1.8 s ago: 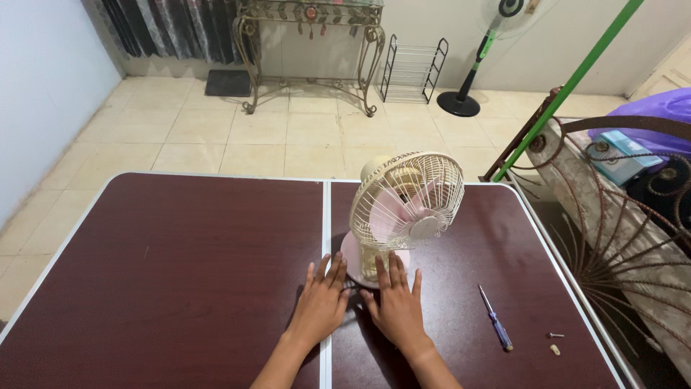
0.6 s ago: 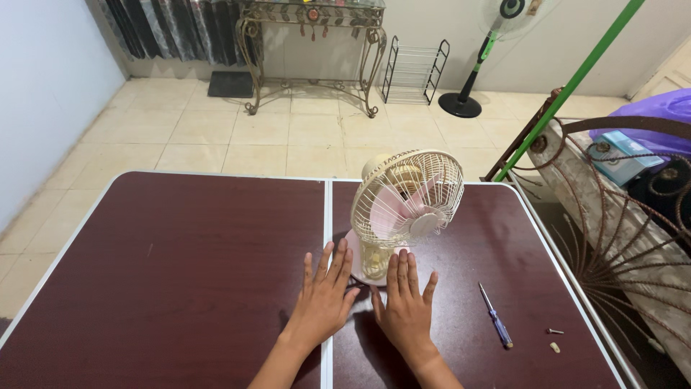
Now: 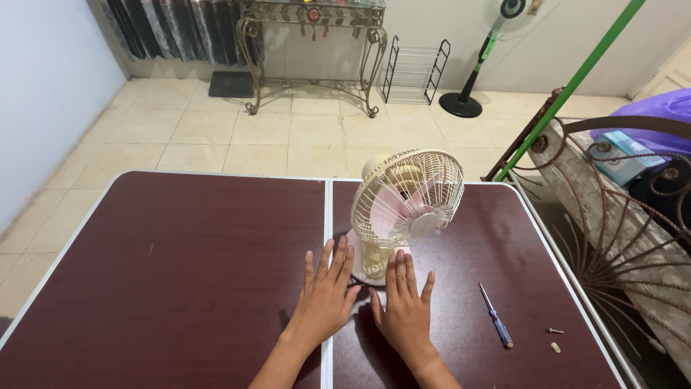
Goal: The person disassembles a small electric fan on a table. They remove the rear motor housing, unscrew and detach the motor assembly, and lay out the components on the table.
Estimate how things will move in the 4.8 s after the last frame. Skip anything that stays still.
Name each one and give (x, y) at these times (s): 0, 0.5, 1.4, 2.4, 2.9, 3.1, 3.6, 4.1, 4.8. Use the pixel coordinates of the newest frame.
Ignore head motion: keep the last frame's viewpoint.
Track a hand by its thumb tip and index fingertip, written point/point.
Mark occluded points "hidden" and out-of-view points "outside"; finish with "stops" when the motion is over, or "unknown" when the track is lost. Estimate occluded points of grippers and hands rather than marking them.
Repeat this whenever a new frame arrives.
small cream switch piece: (373, 264) (373, 264) (373, 264) (407, 271) (425, 275) (437, 281) (464, 295) (476, 301) hidden
left hand: (359, 289)/(348, 249) (358, 292)/(349, 252) (364, 283)/(361, 249) (375, 279)/(379, 257) (415, 293)/(420, 267) (426, 299)/(432, 273) (451, 315)/(458, 290) (456, 321)/(463, 295) (428, 304)/(429, 270)
right hand: (372, 291)/(393, 258) (377, 292)/(395, 259) (382, 274)/(384, 260) (400, 268)/(394, 259) (434, 280)/(431, 270) (442, 285)/(443, 276) (470, 302)/(471, 290) (481, 307)/(481, 298) (446, 291)/(454, 278)

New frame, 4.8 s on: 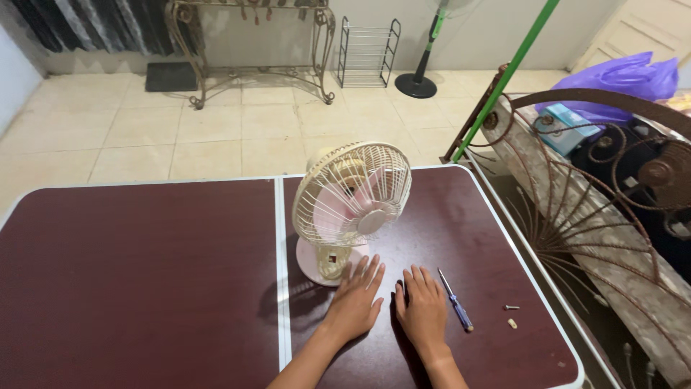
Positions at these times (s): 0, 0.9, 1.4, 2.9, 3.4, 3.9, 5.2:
small cream and pink desk fan: (349, 206) (350, 207) (345, 212) (335, 224) (339, 224) (338, 226) (326, 244)
left hand: (381, 301)/(381, 266) (334, 291)/(311, 241) (333, 293)/(314, 243) (318, 286)/(257, 206) (341, 269)/(294, 180) (338, 276)/(299, 192) (294, 310)/(290, 218)
right hand: (399, 286)/(405, 271) (325, 277)/(353, 249) (323, 282)/(350, 254) (360, 270)/(410, 214) (359, 229)/(403, 177) (352, 238)/(397, 185) (384, 257)/(387, 230)

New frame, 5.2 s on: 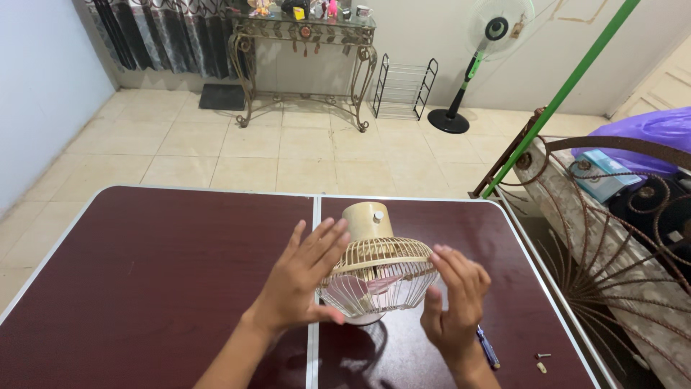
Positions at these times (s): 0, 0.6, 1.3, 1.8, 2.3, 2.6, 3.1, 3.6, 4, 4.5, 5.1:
small round white knob: (378, 216) (378, 216) (380, 215) (429, 218) (485, 252) (489, 280) (493, 309) (490, 318) (488, 321) stops
left hand: (345, 321)/(346, 235) (317, 239)/(350, 216) (328, 249)/(350, 219) (401, 281)/(395, 218) (493, 339)/(483, 272) (495, 349)/(493, 294) (474, 339)/(476, 299) (472, 347)/(473, 308) (453, 342)/(454, 303) (373, 334)/(371, 298) (371, 327)/(356, 287)
right hand: (431, 281)/(434, 256) (389, 229)/(388, 211) (386, 220)/(382, 206) (423, 224)/(423, 207) (481, 266)/(476, 249) (492, 293)/(491, 274) (489, 317)/(492, 307) (487, 324)/(493, 317) (490, 321)/(493, 311) (429, 294)/(434, 283) (371, 300)/(377, 264)

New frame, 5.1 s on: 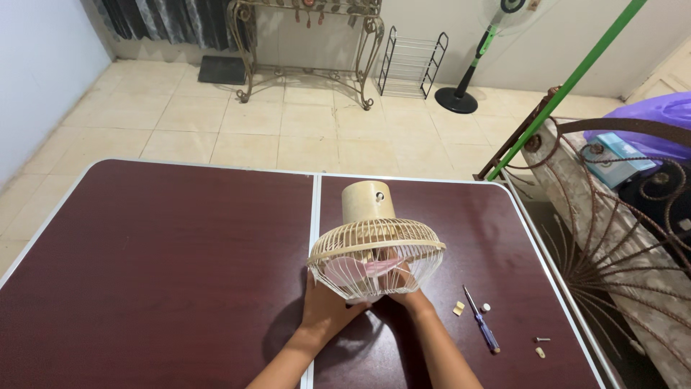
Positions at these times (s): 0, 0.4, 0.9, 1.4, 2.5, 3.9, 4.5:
small cream and pink desk fan: (374, 246) (373, 245) (365, 244) (356, 241) (355, 232) stops
left hand: (370, 306)/(355, 266) (367, 306)/(357, 265) (351, 308)/(351, 261) (335, 302)/(334, 258) (318, 255)/(326, 244) (389, 335)/(396, 301) (436, 340)/(444, 300)
right hand: (371, 279)/(377, 244) (367, 275)/(371, 246) (367, 272)/(369, 255) (372, 293)/(378, 283) (353, 323)/(371, 297) (420, 311)/(432, 290) (476, 329)/(484, 316)

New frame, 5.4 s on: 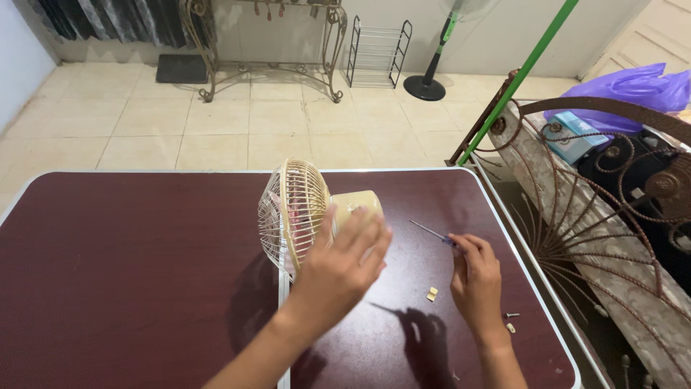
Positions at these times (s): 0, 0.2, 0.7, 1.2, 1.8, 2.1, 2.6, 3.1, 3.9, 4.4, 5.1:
blue-handled screwdriver: (448, 240) (443, 229) (428, 221) (426, 212) stops
left hand: (381, 265)/(388, 229) (367, 252)/(366, 195) (355, 253)/(351, 183) (352, 250)/(341, 198) (352, 253)/(343, 200) (351, 254)/(342, 200) (352, 255)/(343, 201) (353, 255)/(357, 193) stops
right hand: (455, 251)/(453, 237) (450, 240)/(444, 228) (435, 228)/(428, 217) (436, 217)/(424, 208) (436, 214)/(423, 205) (436, 217)/(425, 205) (430, 224)/(424, 205) (428, 211)/(427, 203) (428, 215)/(427, 210) (422, 219)/(420, 202) (420, 221)/(417, 206)

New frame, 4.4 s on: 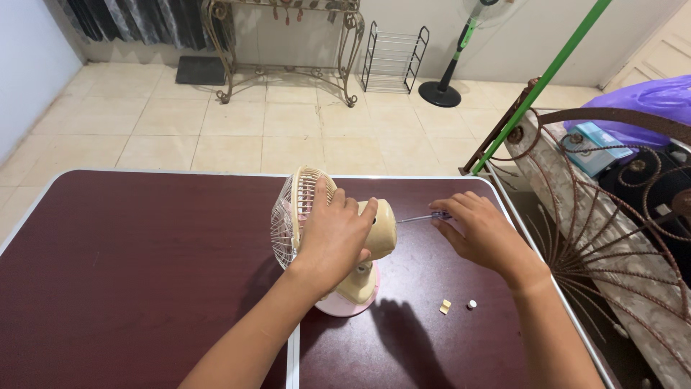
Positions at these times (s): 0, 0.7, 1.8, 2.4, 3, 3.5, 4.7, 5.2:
blue-handled screwdriver: (438, 215) (436, 217) (435, 216) (434, 215) (440, 219) (449, 244) (442, 288) (446, 294)
left hand: (364, 257)/(370, 196) (364, 257)/(371, 197) (363, 256)/(369, 196) (365, 256)/(371, 197) (362, 255)/(370, 194) (409, 261)/(403, 191) (423, 332)/(430, 293) (427, 327)/(436, 286)
right hand: (435, 225)/(433, 208) (433, 226)/(430, 212) (431, 226)/(430, 212) (429, 227)/(427, 211) (445, 230)/(441, 217) (446, 251)/(447, 241) (452, 297)/(448, 288) (451, 297)/(447, 286)

